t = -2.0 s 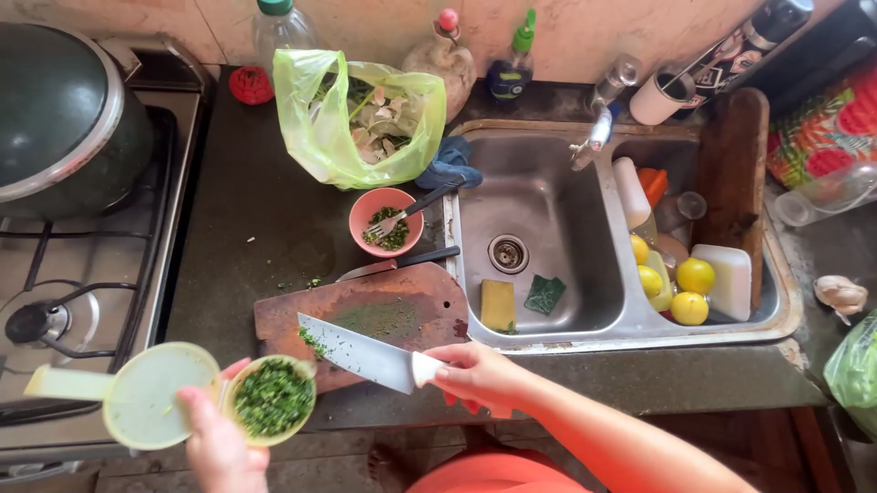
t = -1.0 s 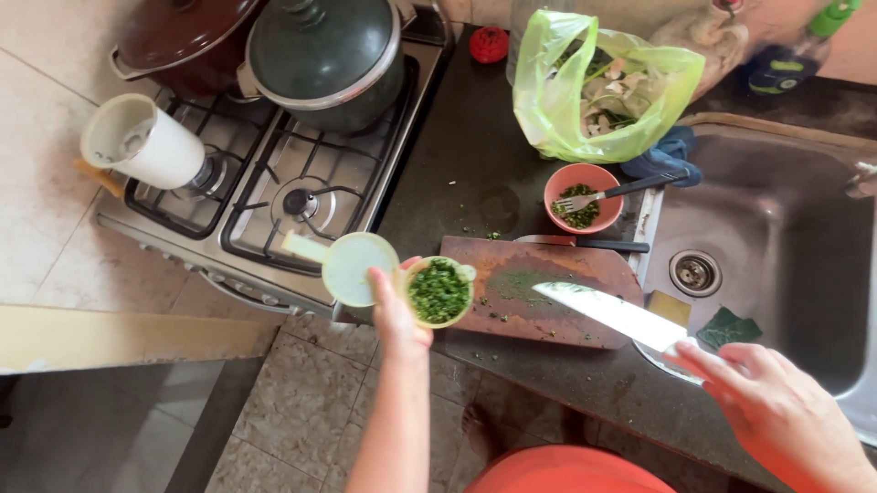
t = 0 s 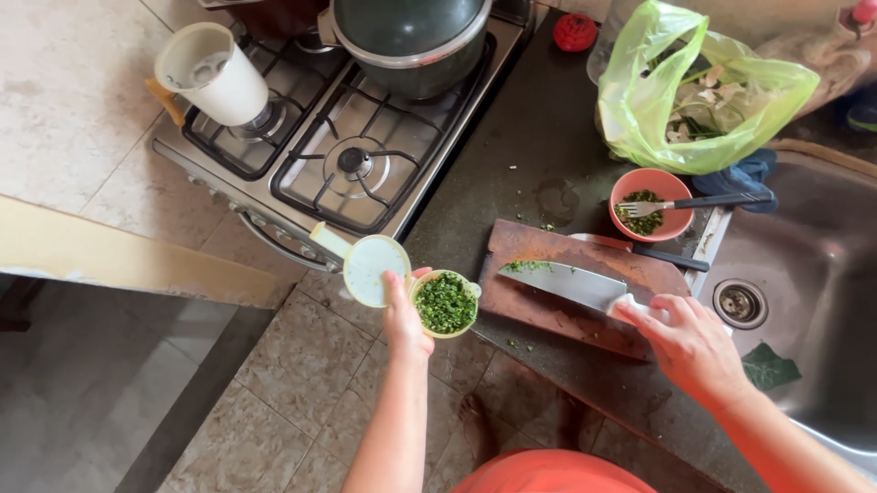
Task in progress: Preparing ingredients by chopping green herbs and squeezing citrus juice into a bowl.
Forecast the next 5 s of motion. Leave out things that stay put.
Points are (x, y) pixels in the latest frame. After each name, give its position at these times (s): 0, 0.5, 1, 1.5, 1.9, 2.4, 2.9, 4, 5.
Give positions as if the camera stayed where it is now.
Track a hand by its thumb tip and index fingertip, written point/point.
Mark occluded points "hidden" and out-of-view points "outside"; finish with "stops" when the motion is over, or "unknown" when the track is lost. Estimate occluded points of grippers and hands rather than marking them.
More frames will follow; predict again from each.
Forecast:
pale green container with hinged lid: (444, 303) (496, 294) (520, 285) (466, 289) (475, 315) (467, 321) (463, 332) (476, 286) (392, 330)
large white-handled knife: (592, 290) (583, 336) (631, 333) (680, 256) (633, 229) (607, 229) (619, 184) (594, 169) (533, 195)
left hand: (385, 272)/(429, 272) (444, 248)/(489, 258) (464, 234)/(511, 251) (409, 244)/(455, 255) (438, 256)/(477, 279) (430, 263)/(470, 286) (425, 273)/(467, 297) (442, 227)/(481, 253) (345, 286)/(388, 299)
right hand: (648, 325)/(621, 305) (657, 367)/(634, 342) (696, 355)/(670, 347) (749, 274)/(738, 251) (694, 224)/(659, 211) (653, 228)/(644, 212) (690, 188)/(658, 181) (634, 170)/(632, 157) (575, 199)/(575, 188)

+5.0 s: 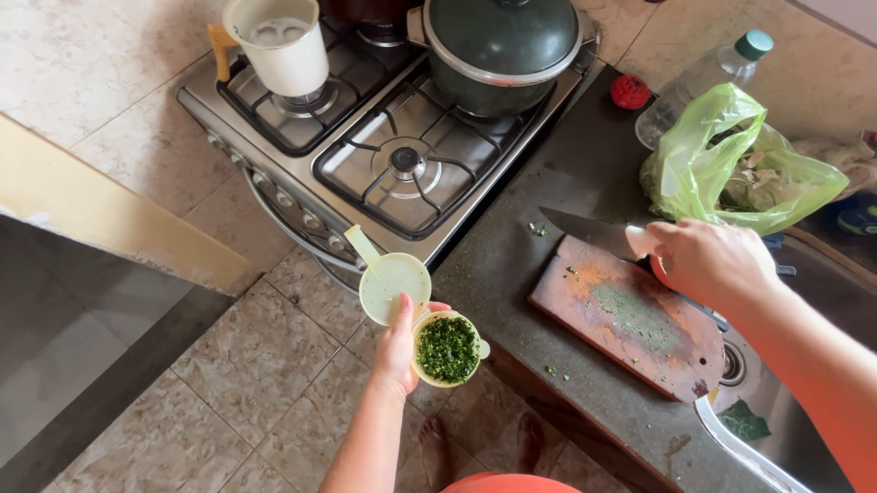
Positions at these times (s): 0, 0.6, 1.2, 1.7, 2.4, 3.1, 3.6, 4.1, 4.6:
pale green container with hinged lid: (447, 348) (421, 357) (461, 343) (469, 355) (507, 388) (526, 380) (526, 326) (555, 324) (610, 321)
large white-handled knife: (611, 237) (557, 278) (559, 269) (536, 395) (579, 439) (664, 310) (621, 321) (641, 336) (733, 338)
left hand: (403, 294)/(445, 314) (376, 304)/(421, 321) (415, 319)/(443, 319) (424, 326)/(429, 325) (464, 357)/(457, 357) (475, 347)/(505, 343) (485, 282)/(512, 292) (504, 276)/(546, 287) (566, 263)/(602, 279)
right hand: (659, 249)/(653, 239) (615, 298)/(603, 296) (621, 300)/(590, 273) (626, 462)/(581, 409) outside/(634, 471) (703, 356)/(690, 334) (668, 337)/(647, 322) (722, 385)/(677, 353) (785, 399)/(771, 374)

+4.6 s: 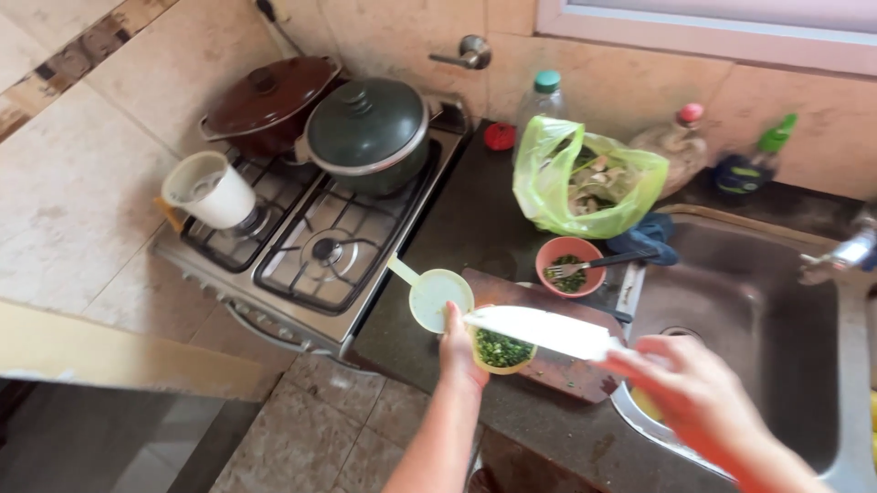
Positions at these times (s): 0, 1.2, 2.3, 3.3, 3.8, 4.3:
pale green container with hinged lid: (502, 345) (503, 337) (603, 367) (648, 398) (597, 389) (586, 378)
large white-handled knife: (569, 336) (587, 378) hidden (561, 338) stops
left hand: (447, 304)/(487, 309) (449, 302)/(488, 303) (554, 318)/(596, 325) (678, 458)/(637, 337) (621, 387)/(583, 358) (609, 372)/(578, 344)
right hand: (640, 380)/(610, 360) (653, 403)/(627, 387) (661, 368)/(641, 340) (718, 375)/(665, 378) (647, 405)/(639, 370) (624, 376)/(618, 352)

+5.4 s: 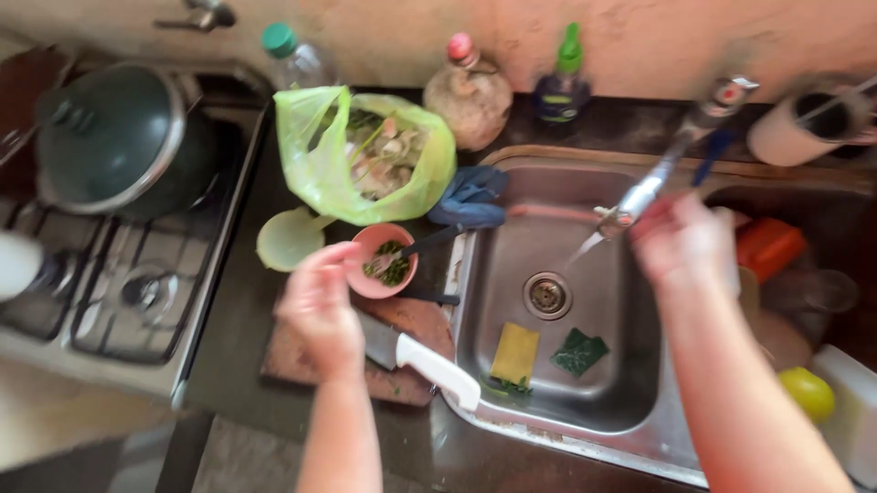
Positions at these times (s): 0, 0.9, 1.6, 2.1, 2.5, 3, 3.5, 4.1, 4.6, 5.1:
large white-handled knife: (393, 348) (393, 348) (393, 348) (386, 385) (361, 363) (371, 372) stops
yellow and green sponge: (514, 359) (503, 374) (527, 317) (567, 327) (579, 297) (610, 247) (604, 235) (520, 250) (540, 357) (540, 357)
left hand: (332, 264)/(344, 250) (443, 365)/(438, 338) (462, 396)/(465, 393) (474, 423)/(483, 410) (433, 368)/(442, 362) (526, 386)/(546, 368) (557, 235)/(584, 254) (514, 253)/(510, 258) (595, 239)/(593, 229) (579, 248)/(581, 245)
right hand: (675, 198)/(699, 201) (509, 354)/(509, 331) (568, 301)/(541, 287) (595, 309)/(557, 294) (580, 290)/(567, 279) (623, 222)/(594, 220) (590, 248)/(584, 229) (527, 299)/(523, 286) (622, 260)/(624, 266) (678, 161)/(682, 171)

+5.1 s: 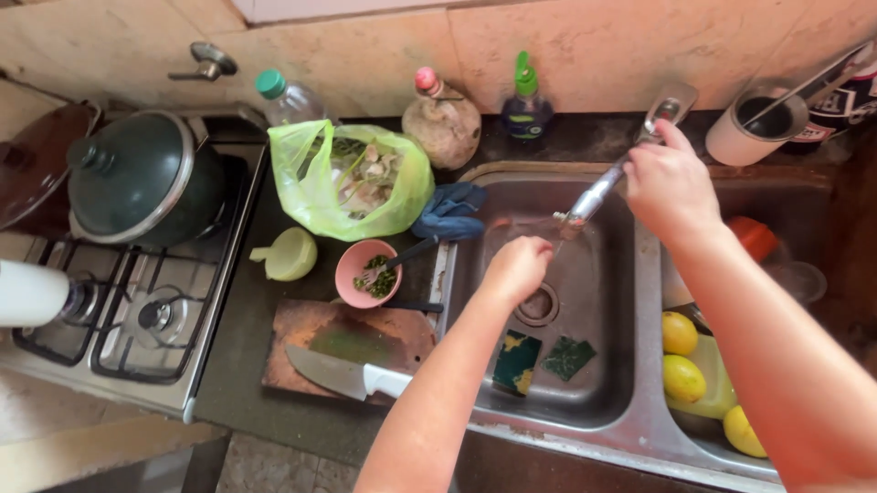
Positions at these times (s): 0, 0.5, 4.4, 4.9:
left hand: (549, 251)/(553, 249) (542, 362)/(555, 354) unknown
right hand: (632, 166)/(638, 175) (525, 316)/(538, 333) outside unknown

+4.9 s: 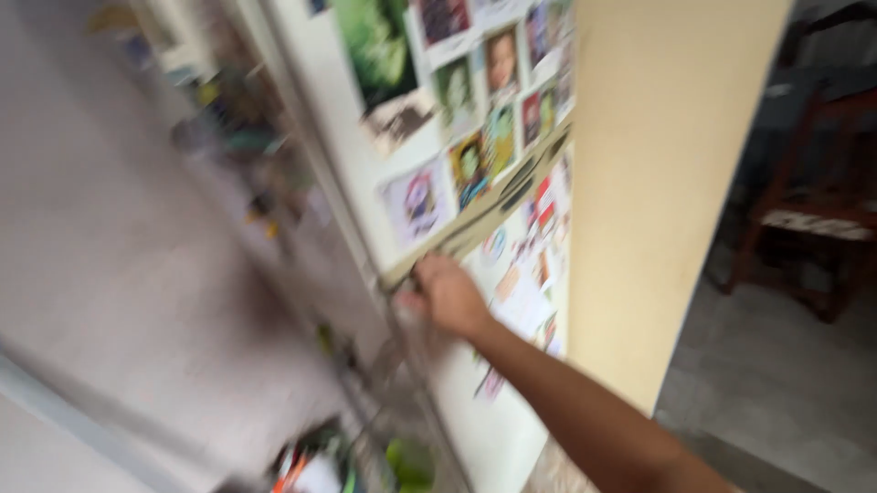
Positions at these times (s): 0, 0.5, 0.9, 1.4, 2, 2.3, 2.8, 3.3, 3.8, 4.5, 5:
white lower refrigerator door: (507, 322) (522, 267) (689, 277) (754, 246) (752, 247) (703, 262) (611, 259) (535, 306) (691, 414) hidden hidden
translucent egg compartment cover: hidden hidden (634, 265) (686, 261) (652, 297) (652, 297) (574, 285) (490, 278) hidden hidden hidden
lemon half: hidden hidden (686, 335) (686, 335) (721, 289) (611, 310) (610, 436) (503, 443) outside hidden hidden
right hand: (397, 307)/(417, 282) (495, 294)/(520, 302) outside/(875, 320) outside outside outside (698, 327)/(712, 317) (585, 491)/(617, 410) outside unknown

